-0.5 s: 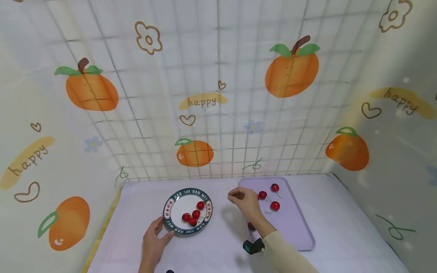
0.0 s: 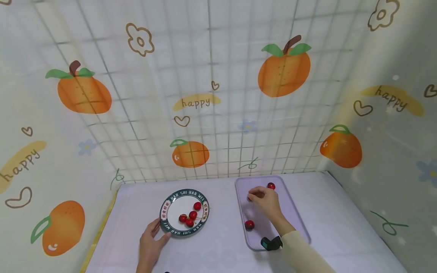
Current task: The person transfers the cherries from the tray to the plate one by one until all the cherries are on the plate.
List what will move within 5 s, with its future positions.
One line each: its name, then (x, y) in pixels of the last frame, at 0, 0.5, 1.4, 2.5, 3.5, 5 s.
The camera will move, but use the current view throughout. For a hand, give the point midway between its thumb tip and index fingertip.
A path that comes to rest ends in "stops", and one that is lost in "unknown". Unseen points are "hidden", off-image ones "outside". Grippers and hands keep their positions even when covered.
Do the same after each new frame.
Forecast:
red cherry: (271, 205) (271, 205) (271, 205) (271, 205) (269, 199) (239, 185)
right hand: (261, 191) (277, 192) (286, 198) (283, 202) (281, 196) (252, 182)

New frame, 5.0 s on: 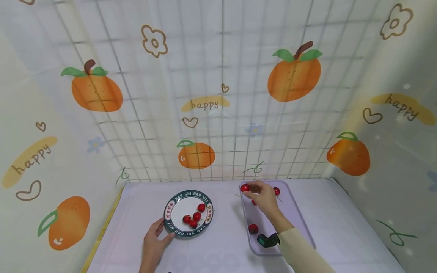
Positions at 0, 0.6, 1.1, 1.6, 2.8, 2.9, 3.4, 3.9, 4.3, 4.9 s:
red cherry: (244, 188) (221, 194) (205, 198) (195, 201) (192, 207) stops
right hand: (257, 186) (234, 191) (219, 194) (209, 197) (205, 203) (206, 203) (207, 204) (214, 196) (235, 187) (271, 187)

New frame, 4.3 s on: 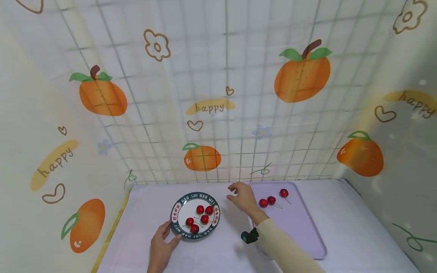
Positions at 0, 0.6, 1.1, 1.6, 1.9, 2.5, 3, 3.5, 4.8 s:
red cherry: (271, 200) (271, 200) (271, 200) (271, 200) (271, 200) (272, 200) (275, 201) (276, 191) (261, 182)
right hand: (241, 190) (279, 191) (293, 203) (293, 204) (292, 204) (291, 204) (293, 197) (295, 187) (282, 178)

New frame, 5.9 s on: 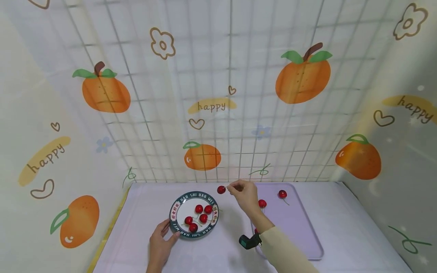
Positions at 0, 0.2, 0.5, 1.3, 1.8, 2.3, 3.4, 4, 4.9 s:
red cherry: (221, 190) (213, 193) (203, 199) (190, 212) (192, 214) stops
right hand: (241, 185) (234, 188) (223, 193) (209, 203) (209, 208) (215, 203) (277, 192) (295, 193) (299, 200)

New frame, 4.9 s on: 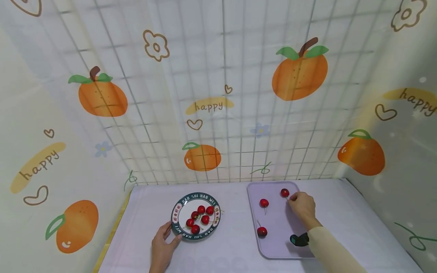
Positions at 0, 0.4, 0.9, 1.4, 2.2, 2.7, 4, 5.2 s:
red cherry: (285, 193) (285, 193) (285, 193) (287, 192) (275, 185) (266, 182) (216, 193) (198, 220)
right hand: (301, 198) (301, 199) (301, 199) (302, 193) (294, 176) (285, 172) (234, 180) (214, 208)

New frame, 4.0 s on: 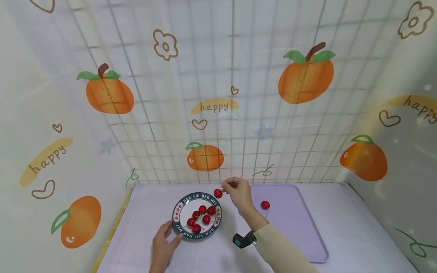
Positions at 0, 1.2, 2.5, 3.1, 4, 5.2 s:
red cherry: (218, 193) (199, 220) stops
red cherry: (266, 205) (266, 205) (266, 205) (266, 205) (264, 203) (232, 187)
right hand: (236, 181) (216, 209) (271, 199) (280, 207) (281, 205) (250, 190)

